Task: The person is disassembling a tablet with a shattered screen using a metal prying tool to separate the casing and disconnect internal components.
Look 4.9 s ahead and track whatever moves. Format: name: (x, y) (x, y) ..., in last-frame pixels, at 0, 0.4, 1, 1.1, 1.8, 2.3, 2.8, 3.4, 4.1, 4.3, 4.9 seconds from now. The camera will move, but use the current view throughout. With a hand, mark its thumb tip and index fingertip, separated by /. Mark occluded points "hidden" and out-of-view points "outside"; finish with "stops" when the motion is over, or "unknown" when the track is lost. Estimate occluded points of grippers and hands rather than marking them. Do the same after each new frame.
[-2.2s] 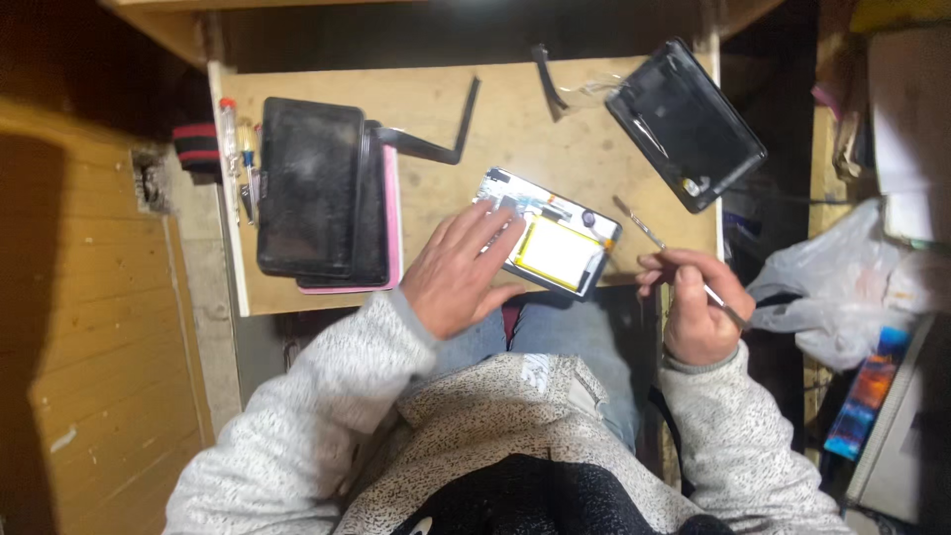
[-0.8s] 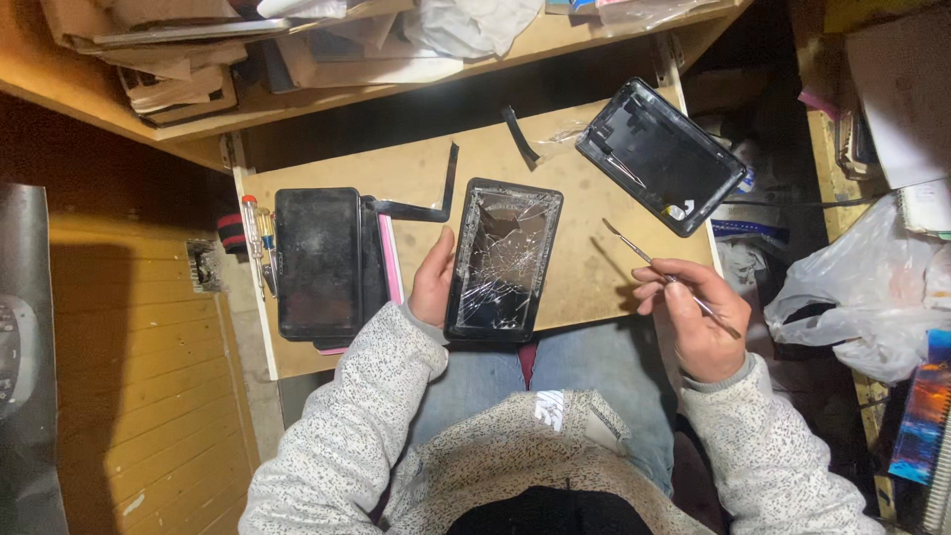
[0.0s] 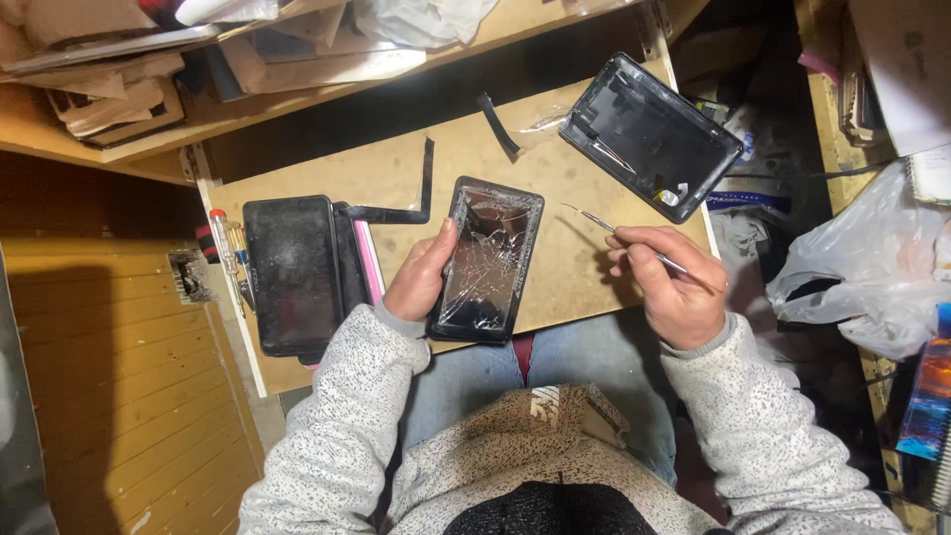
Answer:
metal prying tool: (639, 247) (627, 240) (575, 249) (571, 248) (538, 230) (573, 157) (584, 159) (575, 179) (595, 187) (583, 187) (580, 195)
left hand: (452, 217)/(485, 244) (510, 262)/(454, 186) (523, 293)/(456, 204) (524, 300)/(455, 209) (508, 301)/(444, 216) (505, 304)/(446, 217) (503, 307)/(446, 216) (501, 308)/(446, 218) (498, 308)/(449, 219) stops
right hand: (631, 242)/(620, 233) (619, 235)/(608, 224) (562, 248)/(553, 235) (557, 248)/(549, 236) (522, 237)/(516, 224) (558, 150)/(549, 165) (575, 142)/(563, 161) (560, 174)/(550, 181) (595, 168)/(578, 183) (577, 172)/(560, 184) (567, 185)/(552, 189)

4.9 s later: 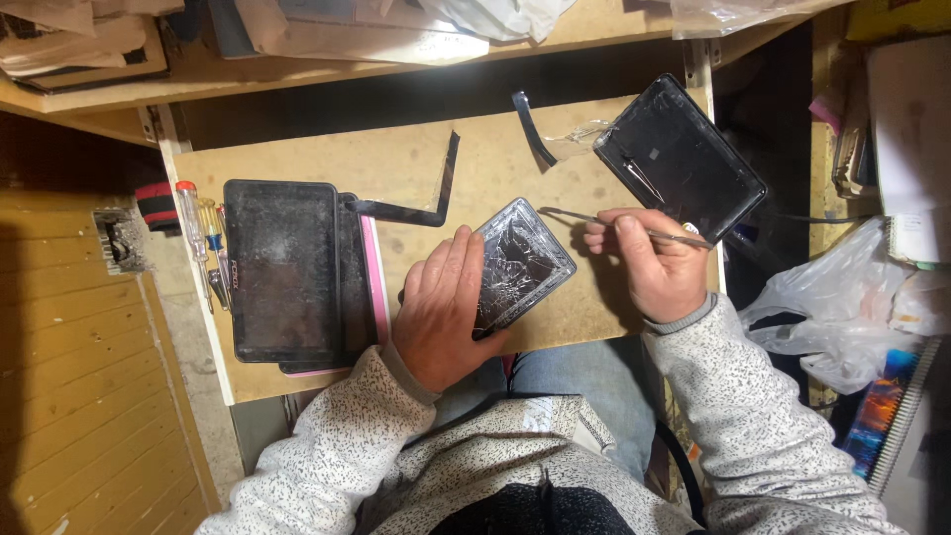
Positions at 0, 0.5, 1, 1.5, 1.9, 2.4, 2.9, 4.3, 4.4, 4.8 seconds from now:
tablet with shattered screen: (498, 273) (495, 275) (486, 278) (484, 278) (484, 278) (482, 279) (479, 281) (493, 294) stops
metal prying tool: (624, 227) (607, 236) (584, 243) (564, 241) (562, 228) (549, 231) (541, 212) (514, 205) (533, 221) (547, 247)
left hand: (504, 332)/(480, 232) (488, 332)/(458, 235) (464, 337)/(427, 232) (456, 347)/(426, 234) (458, 351)/(427, 234) (459, 353)/(428, 234) (460, 353)/(426, 235) (444, 354)/(446, 237) (442, 347)/(455, 239) (437, 309)/(426, 250)
right hand: (613, 216)/(593, 215) (596, 225)/(579, 222) (571, 235)/(554, 234) (548, 236)/(533, 234) (562, 216)/(541, 223) (540, 219)/(521, 224) (530, 200)/(517, 211) (509, 201)/(520, 198) (531, 218)/(527, 210) (532, 246)/(546, 243)

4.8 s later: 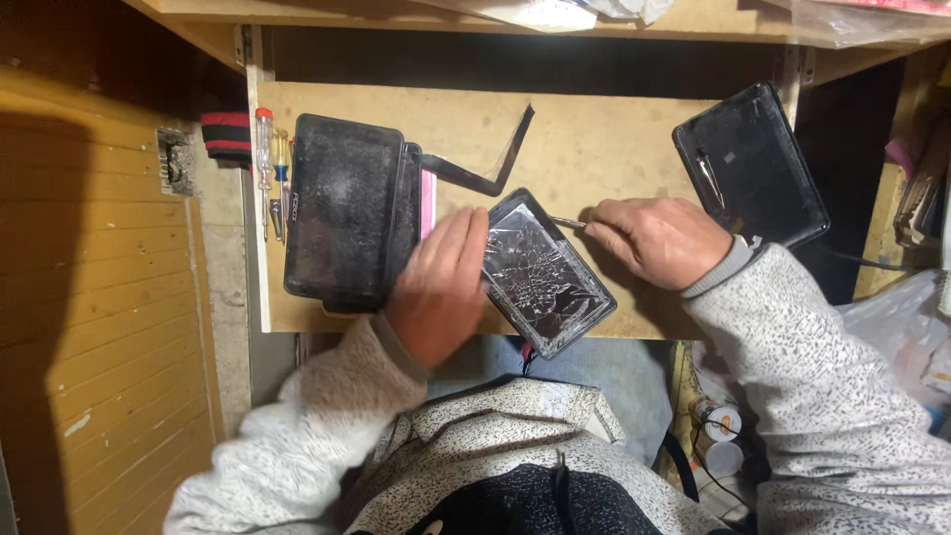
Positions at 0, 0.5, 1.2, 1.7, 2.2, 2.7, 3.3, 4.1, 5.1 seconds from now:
metal prying tool: (602, 232) (607, 252) (617, 271) (615, 263) (611, 259) (610, 249) (600, 229) (636, 255) (634, 252)
left hand: (482, 273)/(486, 211) (537, 305)/(518, 217) (584, 306)/(527, 216) (571, 305)/(536, 220) (570, 303)/(539, 222) (570, 302)/(543, 220) (571, 305)/(544, 221) (543, 317)/(524, 206) (568, 293)/(521, 194)
right hand: (588, 228)/(600, 229) (602, 249)/(597, 244) (616, 274)/(612, 267) (612, 265)/(609, 265) (608, 260)/(604, 260) (606, 253)/(606, 255) (599, 234)/(612, 242) (629, 254)/(650, 268) (633, 252)/(653, 264)

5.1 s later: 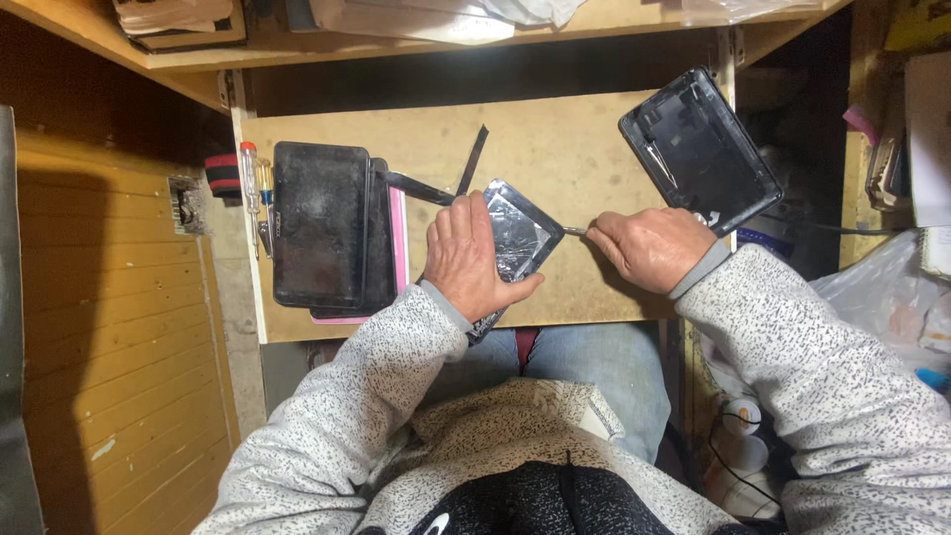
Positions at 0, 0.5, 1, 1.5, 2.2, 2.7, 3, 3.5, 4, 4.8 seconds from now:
tablet with shattered screen: (493, 259) (496, 254) (495, 253) (494, 253) (495, 251) (494, 251) (493, 250) (494, 250) (489, 248) (525, 258)
metal prying tool: (591, 235) (582, 229) (571, 224) (565, 216) (553, 206) (547, 199) (544, 199) (539, 193) (533, 171) (522, 132)
left hand: (536, 280)/(479, 192) (536, 278)/(479, 192) (537, 277)/(478, 192) (537, 272)/(476, 191) (537, 270)/(474, 190) (531, 275)/(474, 188) (530, 275)/(471, 188) (530, 273)/(471, 187) (528, 269)/(469, 185) (560, 287)/(522, 203)
right hand: (589, 234)/(613, 244) (577, 230)/(602, 240) (571, 224)/(594, 236) (565, 215)/(589, 226) (554, 207)/(579, 214) (547, 198)/(573, 206) (543, 198)/(567, 208) (539, 191)/(567, 193) (544, 204)/(565, 218) (524, 133)/(544, 148)

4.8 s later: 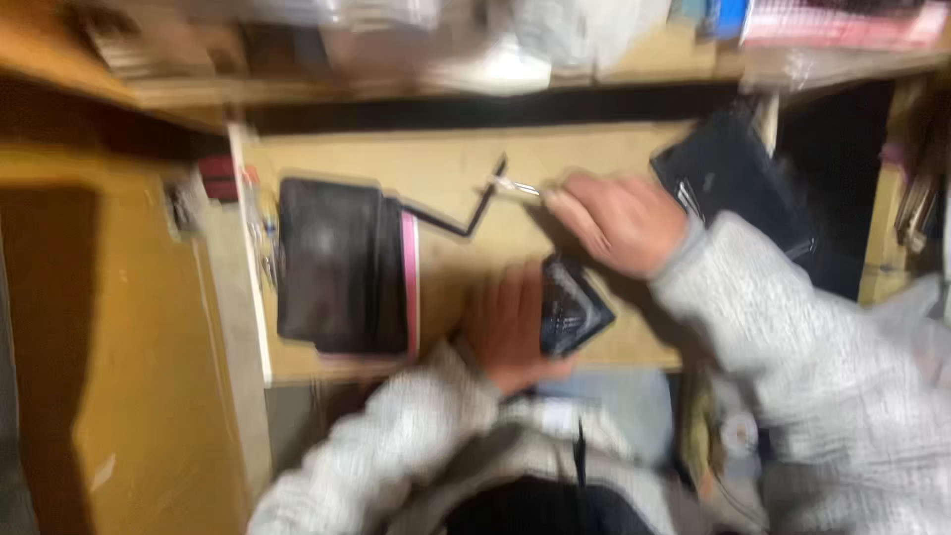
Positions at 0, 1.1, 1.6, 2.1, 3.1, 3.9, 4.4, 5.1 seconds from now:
tablet with shattered screen: (544, 320) (512, 336) (519, 335) (517, 326) (526, 320) (542, 342) (543, 338) (539, 321)
metal prying tool: (547, 195) (572, 266) (569, 288) (547, 301) hidden (784, 220) (625, 189) (646, 338)
U-shaped glossy bezel piece: hidden hidden hidden hidden hidden (779, 219) (636, 193) (644, 240)
left hand: (580, 350)/(543, 263) (574, 412)/(504, 291) (558, 388)/(499, 300) (562, 377)/(504, 296) (543, 341)/(500, 287) (584, 383)/(580, 324) (563, 380)/(556, 329) (541, 380)/(500, 292)
right hand: (549, 198)/(568, 210) (558, 286)/(572, 275) (550, 300)/(570, 297) (547, 304)/(564, 308) (492, 345)/(509, 343) (757, 227)/(772, 238) (626, 202)/(642, 205) (621, 335)/(622, 328)

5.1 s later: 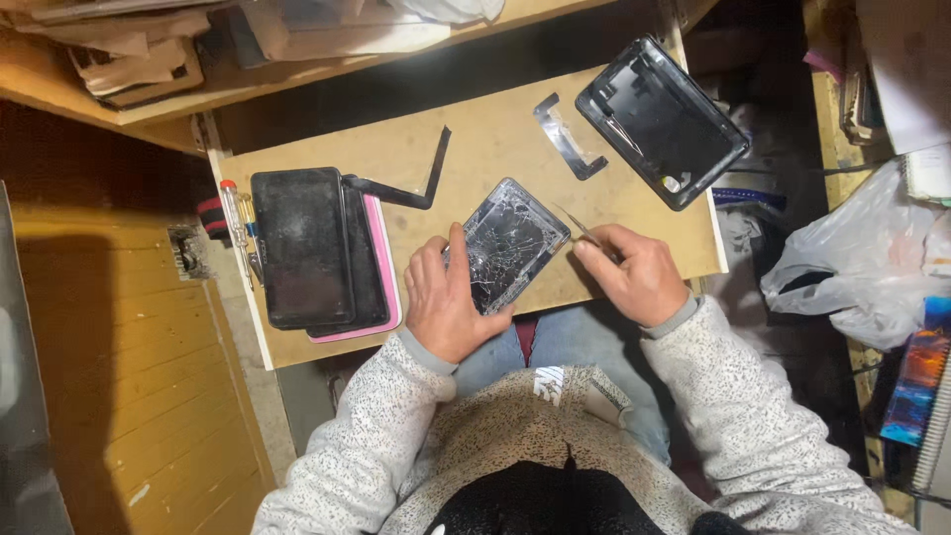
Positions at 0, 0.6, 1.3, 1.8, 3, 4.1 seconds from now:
tablet with shattered screen: (499, 248) (506, 230) (510, 233) (509, 236) (509, 246) (514, 252)
metal prying tool: (602, 245) (594, 164) (586, 151) (585, 155) (580, 161) (574, 158)
left hand: (514, 306)/(455, 225) (527, 292)/(452, 212) (457, 254)/(454, 215) (455, 255)/(452, 219) (460, 247)/(460, 221) (481, 263)/(480, 233)
right hand: (578, 246)/(580, 242) (577, 183)/(566, 195) (568, 159)/(565, 186) (566, 162)/(563, 193) (558, 179)/(552, 179) (558, 176)/(547, 177)

